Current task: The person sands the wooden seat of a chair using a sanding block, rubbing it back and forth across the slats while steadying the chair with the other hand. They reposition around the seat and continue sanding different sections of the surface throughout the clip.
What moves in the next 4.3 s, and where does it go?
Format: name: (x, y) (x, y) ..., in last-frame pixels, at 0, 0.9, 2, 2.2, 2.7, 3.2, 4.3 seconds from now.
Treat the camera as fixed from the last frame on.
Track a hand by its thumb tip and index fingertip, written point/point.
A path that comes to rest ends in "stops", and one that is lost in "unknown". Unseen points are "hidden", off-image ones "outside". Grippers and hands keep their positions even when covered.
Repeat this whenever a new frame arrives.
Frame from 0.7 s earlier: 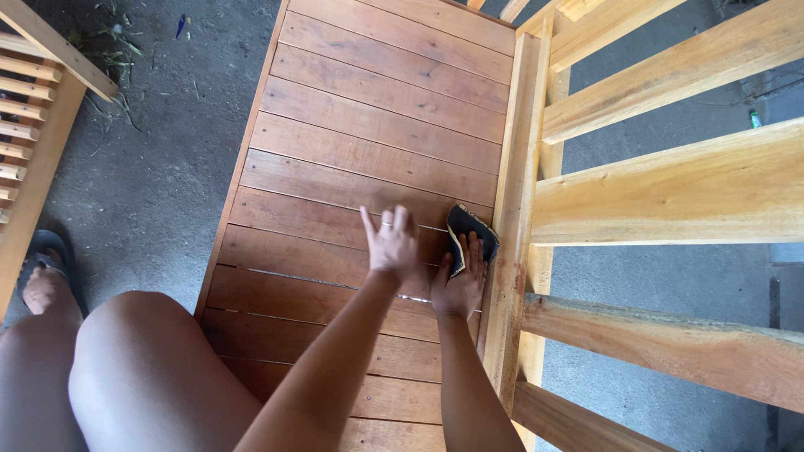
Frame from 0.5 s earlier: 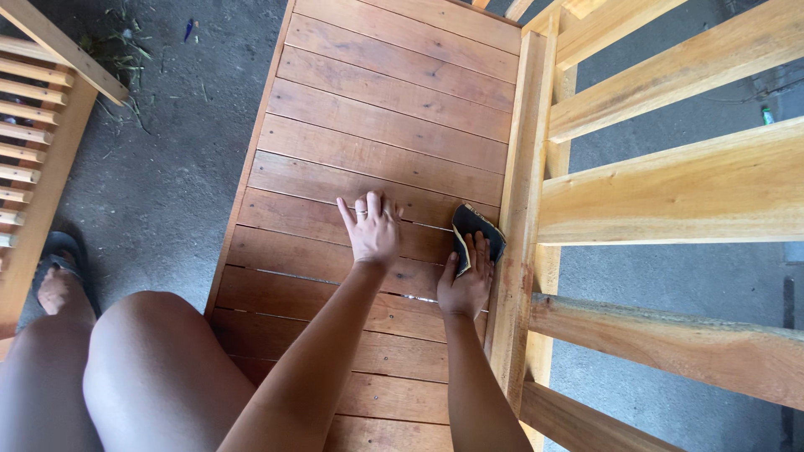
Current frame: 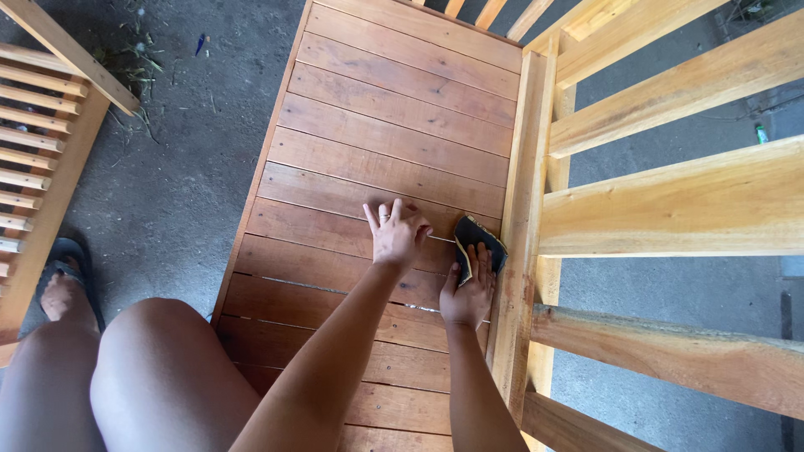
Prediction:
black sandpaper sanding block: (479, 247) (452, 169) (411, 303) (434, 178) (389, 301) (395, 230) (419, 226)
left hand: (430, 227)/(427, 225) (350, 236)/(343, 203) (347, 243)/(347, 206) stops
right hand: (458, 265)/(471, 246) (417, 181)/(437, 150) (377, 331)/(394, 291) (398, 195)/(418, 163) (357, 332)/(371, 290) (358, 258)/(375, 218) (386, 251)/(405, 215)

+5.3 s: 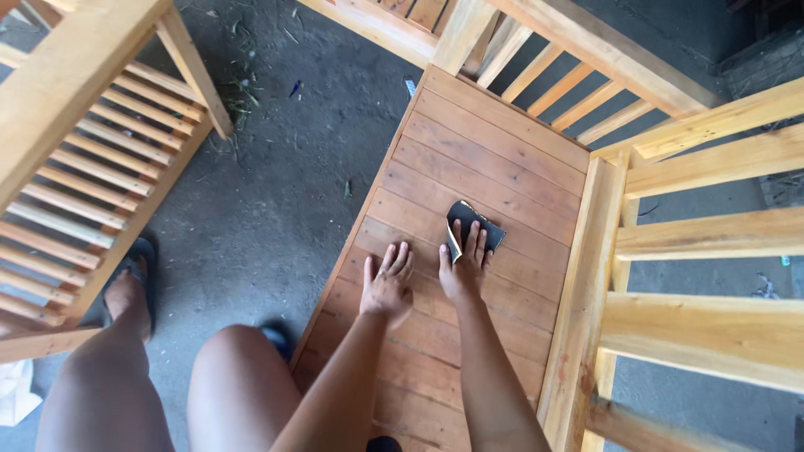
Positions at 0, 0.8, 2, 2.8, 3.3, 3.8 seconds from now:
black sandpaper sanding block: (474, 229) (378, 201) (373, 212) (367, 239) (374, 207) (387, 223)
left hand: (405, 284)/(409, 246) (332, 284)/(334, 291) (323, 295)/(332, 310) (324, 294)/(337, 311) (322, 294)/(334, 313) (318, 289)/(329, 310)
right hand: (437, 239)/(454, 209) (344, 221)/(354, 185) (344, 235)/(354, 203) (341, 267)/(345, 234) (341, 229)/(355, 197) (350, 241)/(374, 208)

